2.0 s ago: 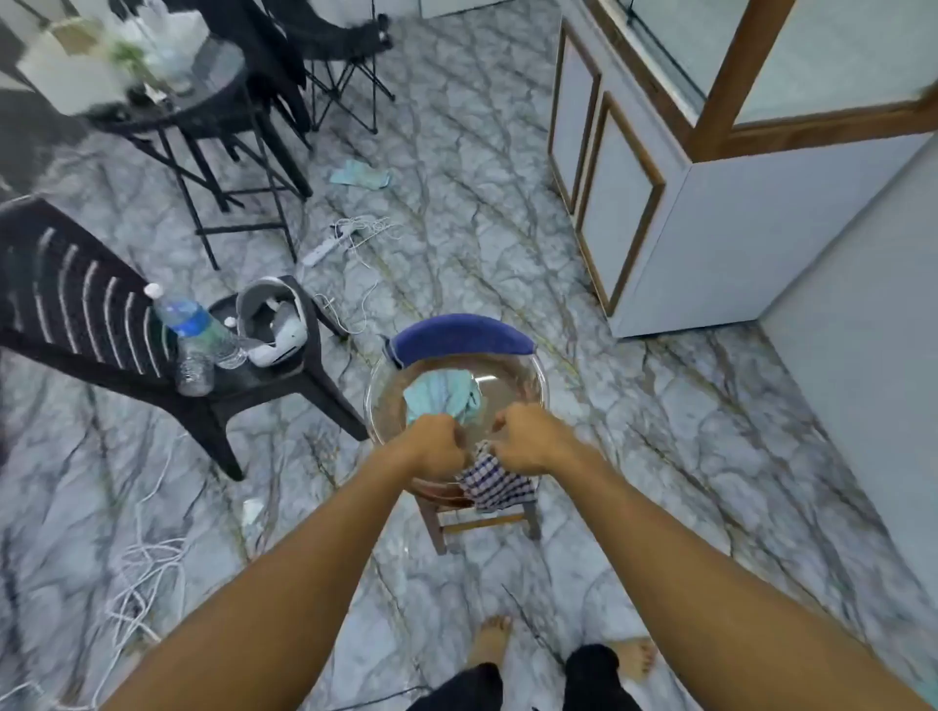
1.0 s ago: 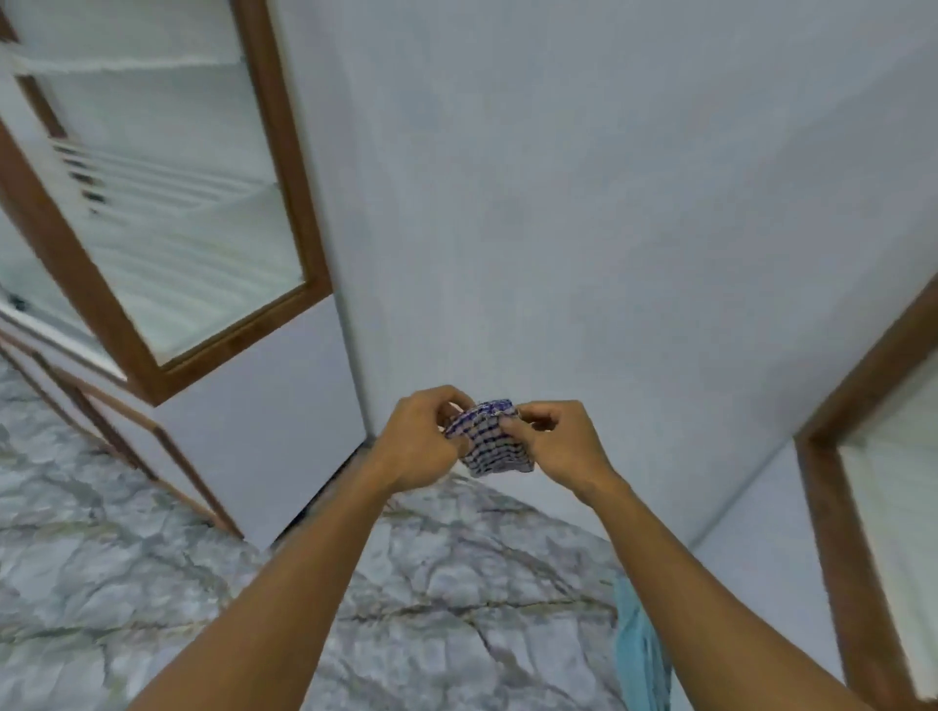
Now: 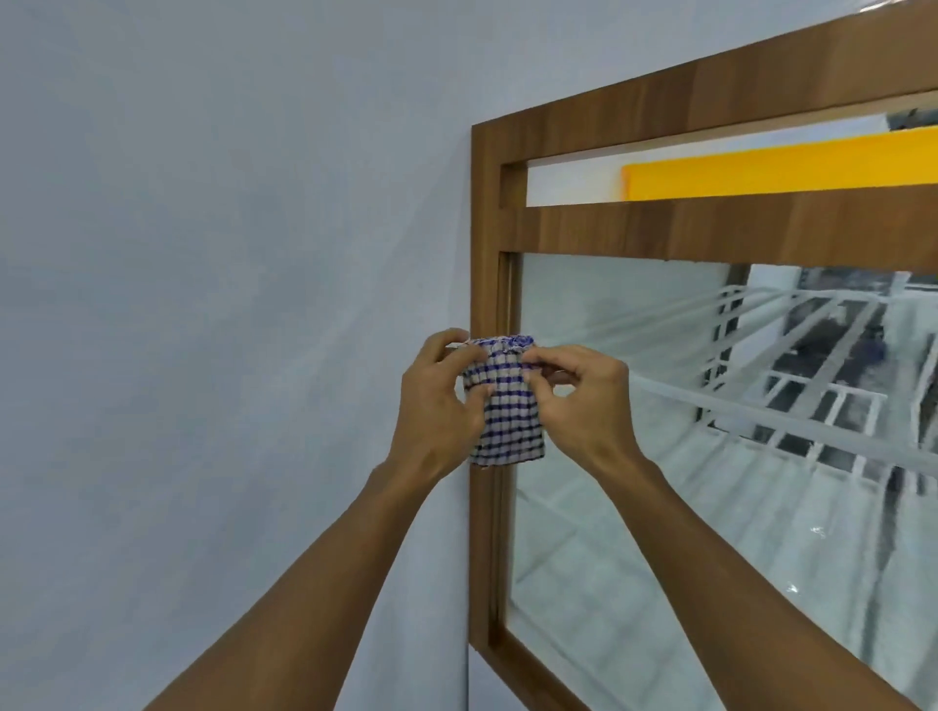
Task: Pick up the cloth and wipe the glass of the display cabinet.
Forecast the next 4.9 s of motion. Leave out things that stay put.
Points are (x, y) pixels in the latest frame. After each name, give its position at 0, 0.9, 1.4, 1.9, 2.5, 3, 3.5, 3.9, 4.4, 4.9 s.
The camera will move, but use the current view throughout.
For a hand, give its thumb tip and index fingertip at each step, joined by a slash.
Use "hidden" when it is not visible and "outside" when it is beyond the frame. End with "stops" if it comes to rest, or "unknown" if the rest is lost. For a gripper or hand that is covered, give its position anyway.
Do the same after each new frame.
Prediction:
blue and white checkered cloth: (503, 402) (543, 305) (600, 307) (645, 316) (824, 344) outside outside outside outside outside
left hand: (482, 384)/(481, 353) (557, 309)/(539, 263) (626, 316)/(620, 262) (666, 327)/(662, 273) (880, 363)/(856, 278) outside outside outside outside outside
right hand: (533, 372)/(526, 352) (601, 326)/(587, 304) (648, 341)/(660, 288) (769, 343)/(808, 279) outside outside outside outside outside outside

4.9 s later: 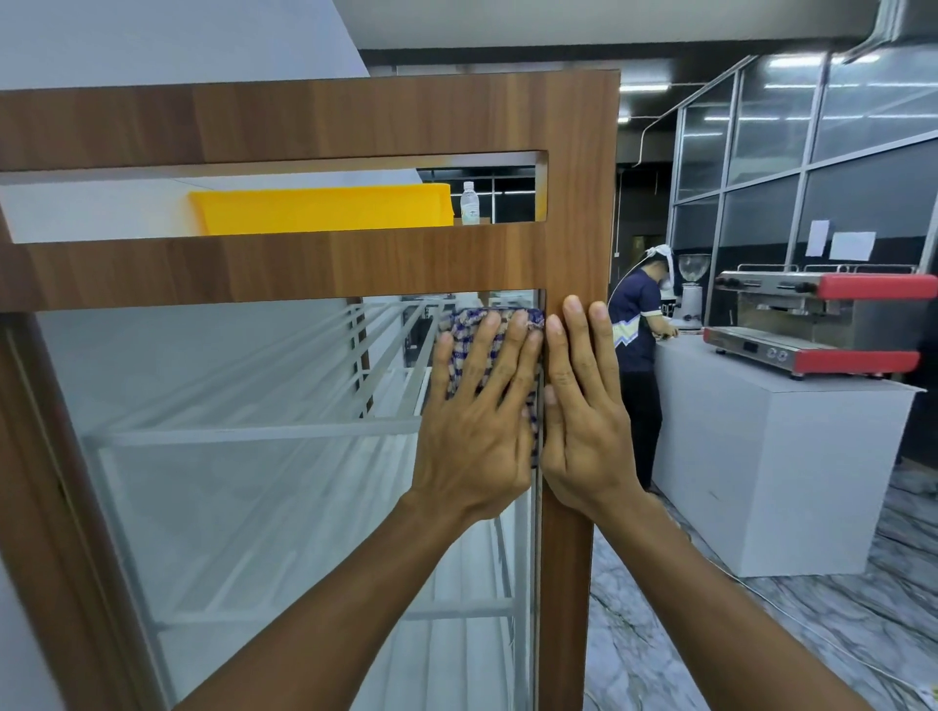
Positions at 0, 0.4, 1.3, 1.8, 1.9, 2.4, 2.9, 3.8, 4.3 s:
blue and white checkered cloth: (491, 381) (498, 361) (84, 396) (199, 449) (196, 413) (396, 399) (471, 446) (394, 441) (193, 438)
left hand: (528, 391)/(527, 322) (540, 379)/(533, 307) (129, 402)/(79, 341) (238, 456)/(221, 396) (238, 418)/(204, 358) (435, 408)/(422, 345) (500, 455)/(500, 395) (431, 448)/(419, 386) (238, 443)/(208, 382)
right hand: (555, 372)/(560, 317) (564, 374)/(569, 321) (227, 397)/(209, 333) (295, 418)/(299, 362) (323, 417)/(326, 358) (466, 411)/(482, 351) (553, 427)/(564, 372) (475, 436)/(485, 380) (248, 435)/(258, 374)

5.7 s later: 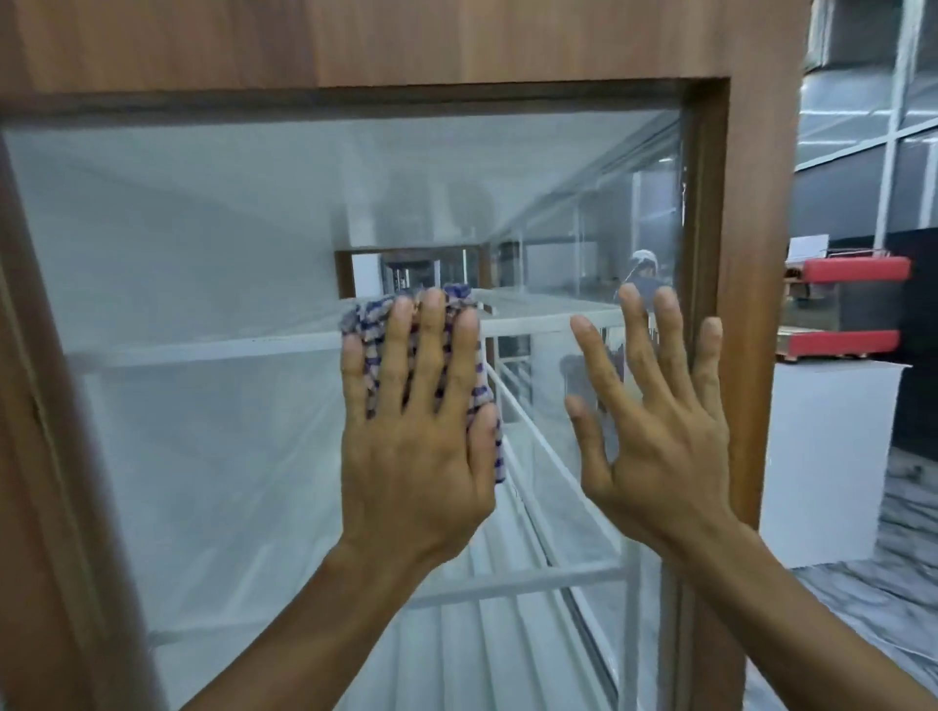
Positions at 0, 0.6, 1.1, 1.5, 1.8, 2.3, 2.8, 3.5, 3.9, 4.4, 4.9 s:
blue and white checkered cloth: (427, 374) (611, 410) (594, 488) (355, 520) (148, 597) (372, 593) (510, 549) (635, 479) (561, 512) (468, 599) (190, 638)
left hand: (477, 393)/(453, 309) (650, 443)/(658, 354) (640, 511)/(651, 429) (401, 546)/(385, 453) (187, 617)/(127, 519) (408, 620)/(405, 534) (551, 579)/(560, 499) (690, 509)/(694, 432) (610, 539)/(600, 459) (517, 626)/(511, 545) (238, 644)/(187, 572)
right hand: (579, 383)/(597, 307) (701, 427)/(721, 352) (657, 511)/(681, 433) (412, 560)/(421, 453) (299, 581)/(283, 492) (444, 574)/(447, 485) (629, 557)/(669, 479) (692, 570)/(717, 495) (692, 583)/(722, 522) (564, 630)/(588, 569) (350, 623)/(346, 552)

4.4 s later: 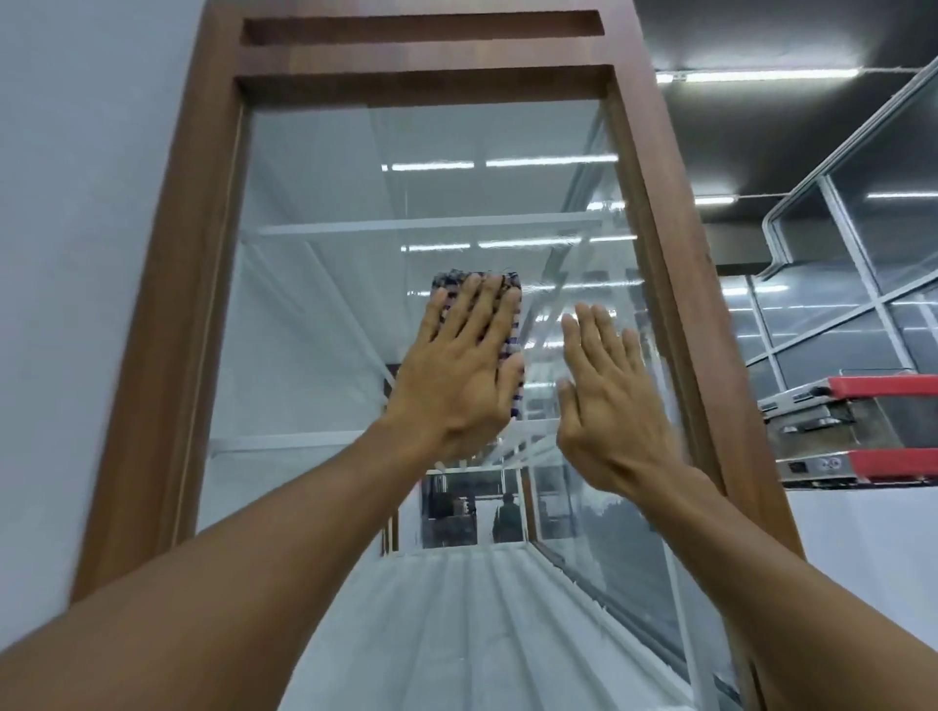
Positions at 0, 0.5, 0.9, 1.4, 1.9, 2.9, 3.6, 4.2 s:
blue and white checkered cloth: (476, 340) (254, 353) (351, 355) (557, 395) (634, 404) (269, 425) (370, 436) (556, 439)
left hand: (518, 353)/(509, 285) (289, 358)/(272, 291) (386, 363)/(364, 295) (588, 415)/(583, 338) (683, 427)/(670, 350) (303, 436)/(285, 364) (408, 443)/(398, 366) (595, 463)/(587, 385)
right hand: (563, 375)/(573, 310) (377, 374)/(383, 308) (423, 390)/(436, 324) (612, 388)/(622, 320) (689, 401)/(687, 333) (342, 456)/(349, 382) (492, 440)/(495, 370) (635, 440)/(636, 370)

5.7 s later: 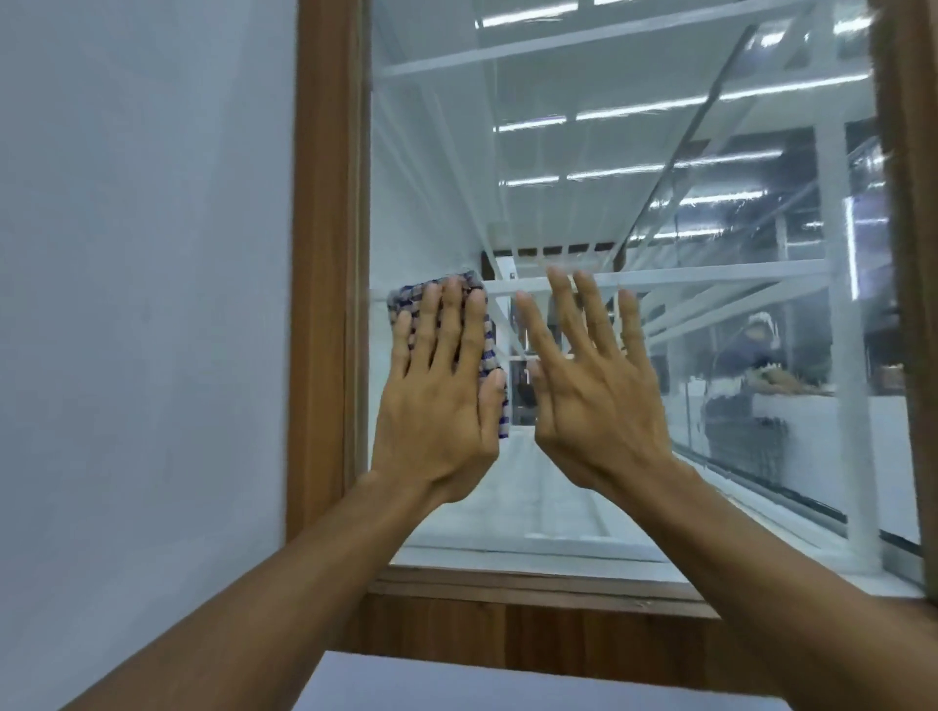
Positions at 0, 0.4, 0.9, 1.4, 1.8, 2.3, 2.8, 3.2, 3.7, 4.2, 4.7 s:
blue and white checkered cloth: (451, 353) (671, 367) (757, 393) (887, 514) (905, 561) (888, 561) (657, 543) (510, 524) (461, 500) (409, 459) (430, 375)
left hand: (494, 369)/(471, 294) (710, 405)/(717, 321) (803, 429)/(803, 340) (937, 574)/outside (936, 649)/outside outside (667, 619)/(706, 573) (527, 592)/(548, 517) (498, 540)/(486, 458) (464, 488)/(435, 411) (483, 408)/(455, 334)
right hand: (537, 358)/(534, 285) (762, 378)/(778, 301) (929, 536)/outside outside outside outside (734, 591)/(794, 523) (626, 571)/(663, 495) (531, 580)/(542, 504) (488, 556)/(495, 476) (524, 429)/(525, 357)

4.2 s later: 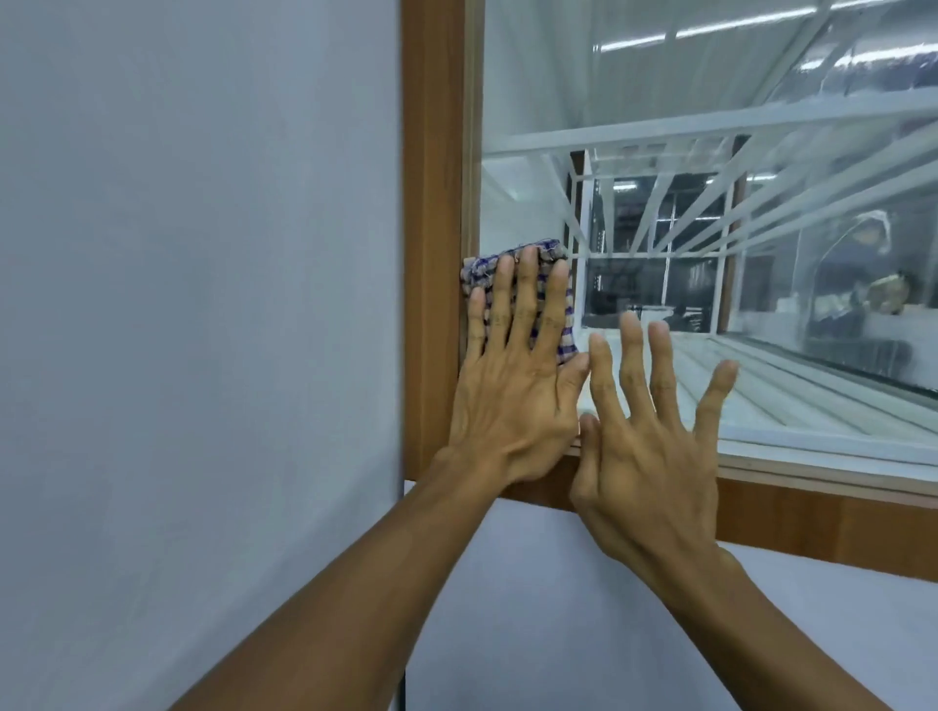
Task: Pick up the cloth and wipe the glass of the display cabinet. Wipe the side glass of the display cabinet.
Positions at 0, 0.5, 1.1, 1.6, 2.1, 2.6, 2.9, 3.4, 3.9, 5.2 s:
blue and white checkered cloth: (519, 311) (546, 219) (770, 203) (544, 257) (520, 162) outside outside outside outside outside
left hand: (575, 342)/(548, 261) (603, 258)/(579, 169) (834, 251)/(841, 143) (596, 290)/(572, 204) (565, 194)/(546, 106) outside outside outside outside outside
right hand: (597, 408)/(610, 331) (651, 281)/(663, 195) (854, 316)/(907, 225) (623, 269)/(632, 178) (570, 176)/(577, 96) outside outside outside outside outside

